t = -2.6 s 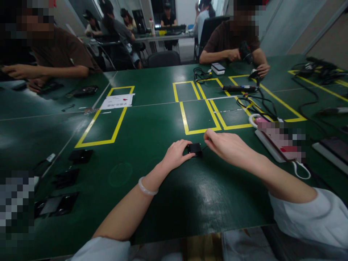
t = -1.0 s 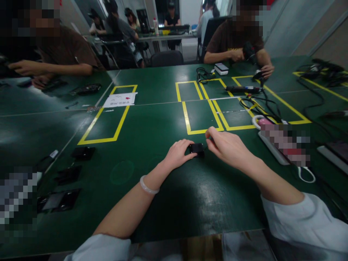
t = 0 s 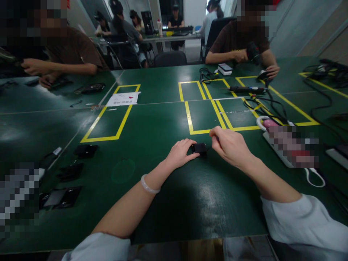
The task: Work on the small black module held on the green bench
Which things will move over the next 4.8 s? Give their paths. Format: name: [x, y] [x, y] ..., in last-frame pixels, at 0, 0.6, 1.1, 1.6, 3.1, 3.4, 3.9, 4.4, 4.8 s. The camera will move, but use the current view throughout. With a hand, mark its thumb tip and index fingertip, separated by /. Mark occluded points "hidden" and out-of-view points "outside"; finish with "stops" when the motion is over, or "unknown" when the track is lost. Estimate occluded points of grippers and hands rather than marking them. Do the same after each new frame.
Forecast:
right hand: [214, 138]/[211, 137] [209, 138]/[212, 138] [209, 141]/[212, 142] [208, 141]/[213, 143] [213, 139]/[212, 136] [212, 138]/[213, 138] [216, 140]/[213, 137] [215, 141]/[217, 142] [215, 142]/[217, 142]

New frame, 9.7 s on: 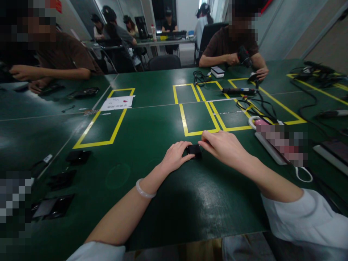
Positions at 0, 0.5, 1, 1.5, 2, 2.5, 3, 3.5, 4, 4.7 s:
right hand: [201, 143]/[205, 143] [202, 142]/[204, 142] [202, 142]/[205, 142] [202, 142]/[205, 142] [204, 141]/[205, 140] [205, 141]/[204, 140] [204, 143]/[205, 141] [207, 144]/[206, 143] [208, 136]/[207, 136] [204, 137]/[207, 136]

